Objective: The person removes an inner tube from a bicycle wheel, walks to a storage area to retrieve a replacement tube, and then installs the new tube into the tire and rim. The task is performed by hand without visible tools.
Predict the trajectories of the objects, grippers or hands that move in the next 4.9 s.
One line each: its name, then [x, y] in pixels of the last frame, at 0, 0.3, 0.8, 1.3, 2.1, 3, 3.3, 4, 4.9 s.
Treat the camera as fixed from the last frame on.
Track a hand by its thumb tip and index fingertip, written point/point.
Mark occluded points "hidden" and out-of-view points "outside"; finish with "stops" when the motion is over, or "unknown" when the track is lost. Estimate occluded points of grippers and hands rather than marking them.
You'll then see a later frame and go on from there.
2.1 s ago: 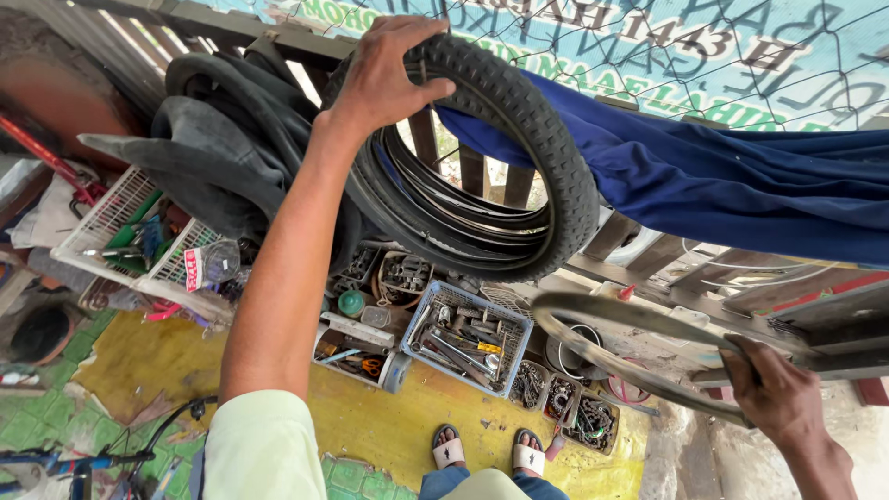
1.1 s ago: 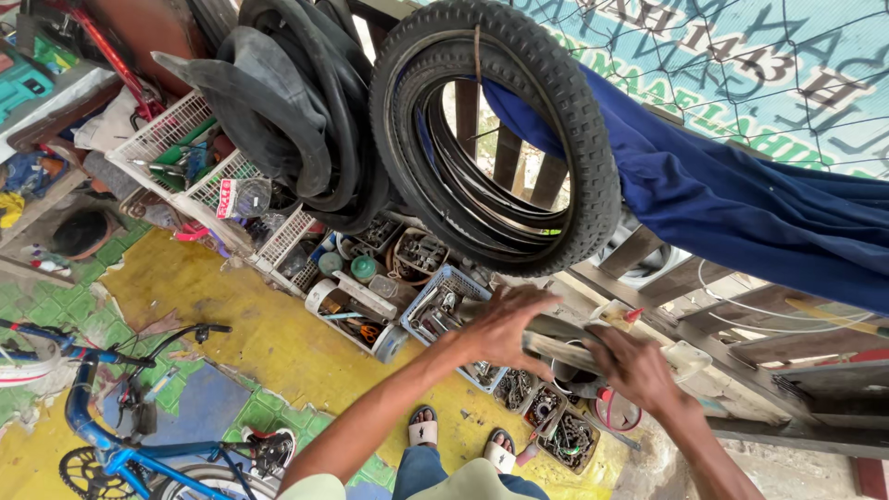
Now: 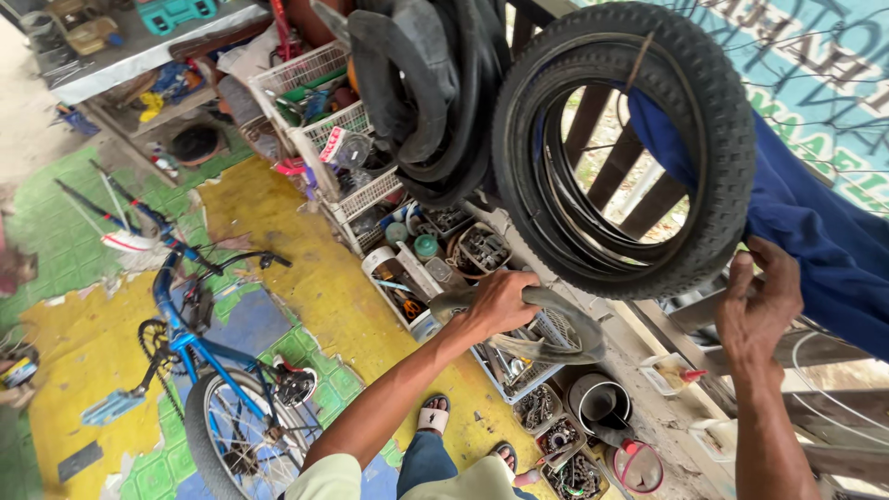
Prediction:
dusty black inner tube: [517, 325] [523, 330] [535, 307] [524, 300] [428, 373] [168, 400] [71, 461] outside outside
left hand: [536, 305]/[536, 294] [546, 295]/[543, 285] [620, 233]/[593, 232] [593, 260]/[569, 254] [402, 362]/[375, 323] outside outside outside outside
right hand: [741, 254]/[750, 248] [777, 241]/[804, 225] [744, 239]/[793, 161] [610, 317]/[618, 264] [445, 296]/[451, 295] [125, 293]/[134, 280] outside outside outside

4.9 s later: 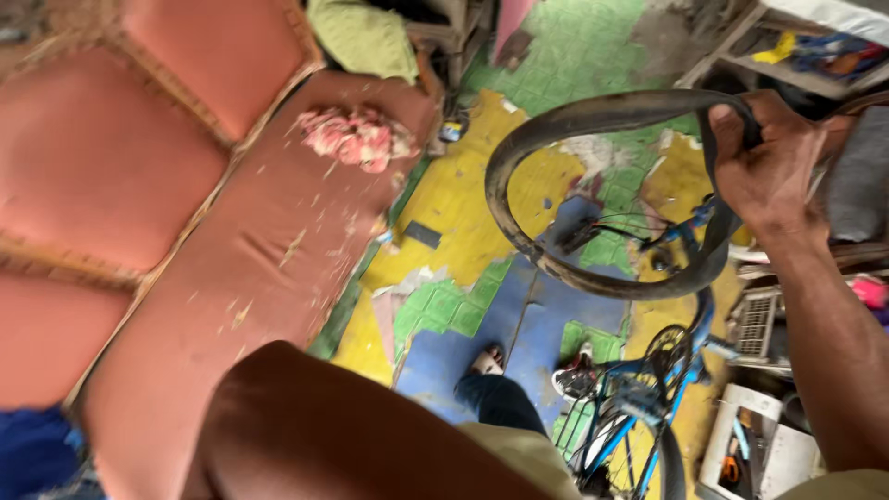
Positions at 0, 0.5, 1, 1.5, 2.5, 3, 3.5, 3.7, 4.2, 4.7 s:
dusty black inner tube: [618, 192] [683, 72] outside outside outside outside outside outside outside outside
left hand: [668, 476]/[754, 444] [714, 176]/[764, 118] [550, 36]/[542, 29] outside outside outside outside outside outside outside
right hand: [724, 119]/[734, 122] outside/[810, 10] outside outside outside outside outside outside outside outside

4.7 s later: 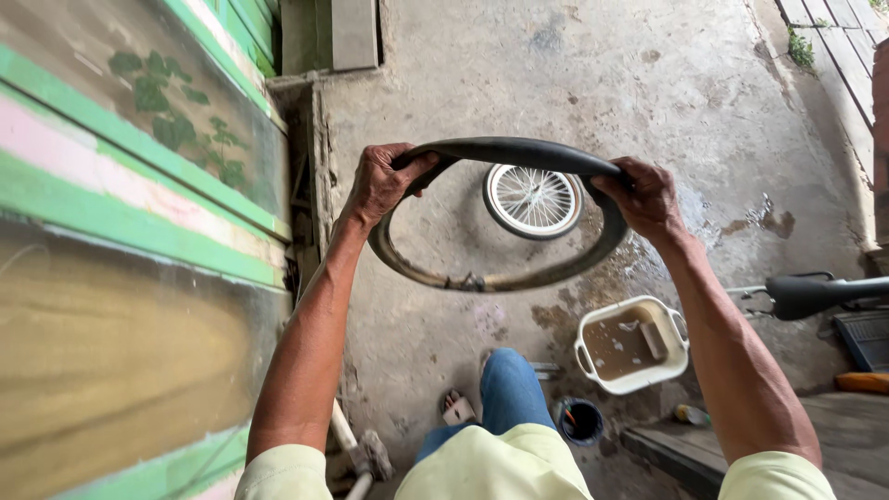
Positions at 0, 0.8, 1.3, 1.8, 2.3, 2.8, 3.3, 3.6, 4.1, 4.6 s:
dusty black inner tube: [497, 214] [515, 119] [540, 106] [543, 170] [534, 202] [539, 185] [533, 196] [534, 201] [537, 204] [528, 210]
left hand: [434, 158]/[434, 163] outside/[472, 1] [524, 5]/[519, 31] [531, 94]/[523, 116] [527, 140]/[520, 153] [551, 133]/[540, 140] [547, 150]/[541, 147] [543, 152]/[539, 148] [553, 163]/[559, 145] [517, 177]/[518, 155]
right hand: [596, 181]/[597, 172] [591, 103]/[591, 123] [595, 133]/[588, 154] [595, 197]/[598, 216] [576, 222]/[577, 238] [596, 176]/[604, 180] [531, 221]/[545, 213] [485, 251]/[498, 248] [481, 242]/[487, 240] [488, 243]/[492, 241]

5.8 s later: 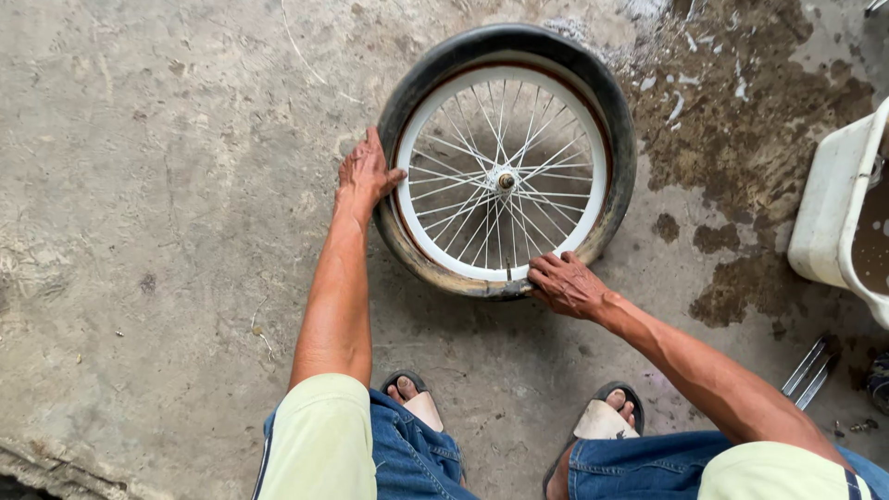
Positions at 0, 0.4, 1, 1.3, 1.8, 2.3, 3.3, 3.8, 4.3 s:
dusty black inner tube: [504, 162] [499, 161] [495, 147] [497, 145] [496, 145] [497, 149] [485, 153] stops
left hand: [408, 171]/[372, 126] [476, 238]/[476, 233] [459, 294]/[459, 279] [453, 289]/[453, 273] [458, 285]/[458, 279] [461, 286]/[464, 275] [461, 296]/[473, 278] [459, 288]/[471, 277] [460, 299]/[465, 284]
right hand: [527, 287]/[527, 273] [521, 286]/[523, 270] [501, 265]/[517, 254] [490, 267]/[506, 254] [489, 266]/[504, 255] [485, 275]/[495, 260] [520, 299]/[502, 281] [523, 309]/[496, 276] [517, 304]/[490, 280]

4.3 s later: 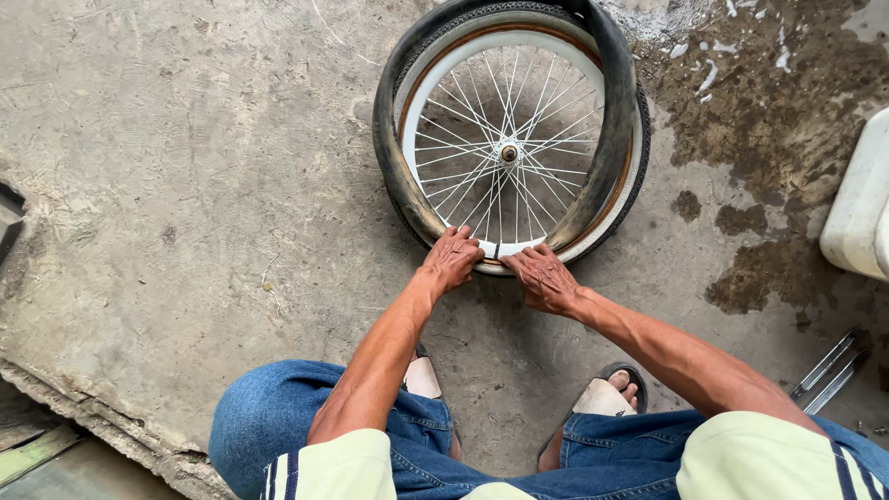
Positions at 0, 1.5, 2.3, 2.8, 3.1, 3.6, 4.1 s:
dusty black inner tube: [504, 125] [506, 137] [513, 137] [513, 136] [518, 137] [514, 134] [511, 135]
white spoked bicycle wheel with tire: [510, 151] [516, 165] [521, 164] [521, 164] [527, 161] stops
left hand: [471, 274]/[476, 259] [501, 272]/[493, 244] [502, 272]/[495, 244] [501, 270]/[496, 244] [497, 262]/[495, 243] [505, 255]/[500, 239] [502, 257]/[495, 251]
right hand: [528, 282]/[501, 256] [515, 295]/[508, 260] [511, 293]/[512, 266] [504, 293]/[509, 271] [506, 292]/[508, 273] [514, 296]/[516, 278] [522, 294]/[522, 276]

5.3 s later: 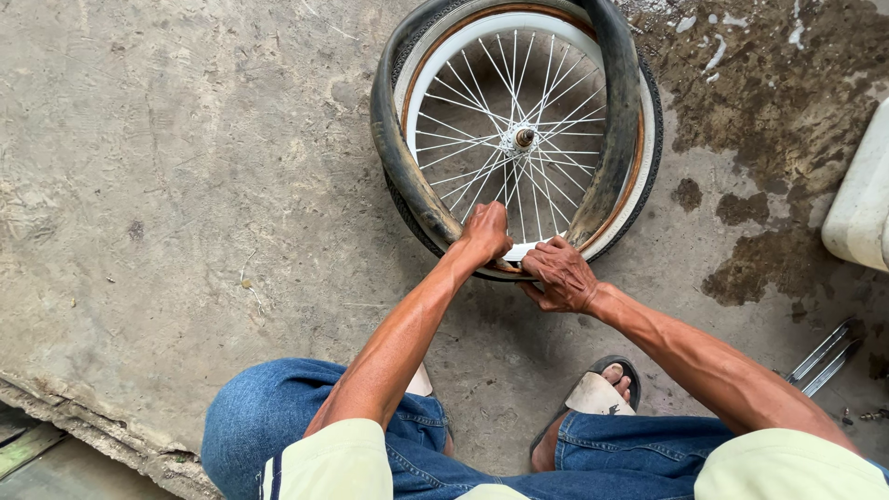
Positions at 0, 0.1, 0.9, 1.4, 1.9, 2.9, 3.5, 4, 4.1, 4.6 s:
dusty black inner tube: [506, 118] [505, 119] [512, 119] [513, 118] [505, 121] [505, 118] [478, 30] [377, 56] [370, 62] [401, 90]
white spoked bicycle wheel with tire: [522, 137] [524, 138] [529, 139] [530, 141] [524, 141] [522, 129] [544, 108] [557, 112] [557, 116] [555, 135]
left hand: [504, 240]/[496, 234] [507, 240]/[498, 234] [502, 236]/[499, 231] [498, 233]/[498, 227] [499, 227]/[498, 225] [545, 229]/[538, 222] [603, 37]/outside [595, 60]/[562, 32] [565, 94]/[557, 37] [542, 133]/[570, 74]
right hand: [523, 286]/[530, 272] [524, 286]/[531, 273] [518, 287]/[526, 269] [507, 283]/[522, 272] [523, 287]/[530, 281] [545, 269]/[538, 255] [592, 101]/[585, 81] [595, 12]/[607, 33] [602, 14]/[593, 33] [625, 132]/[598, 72]

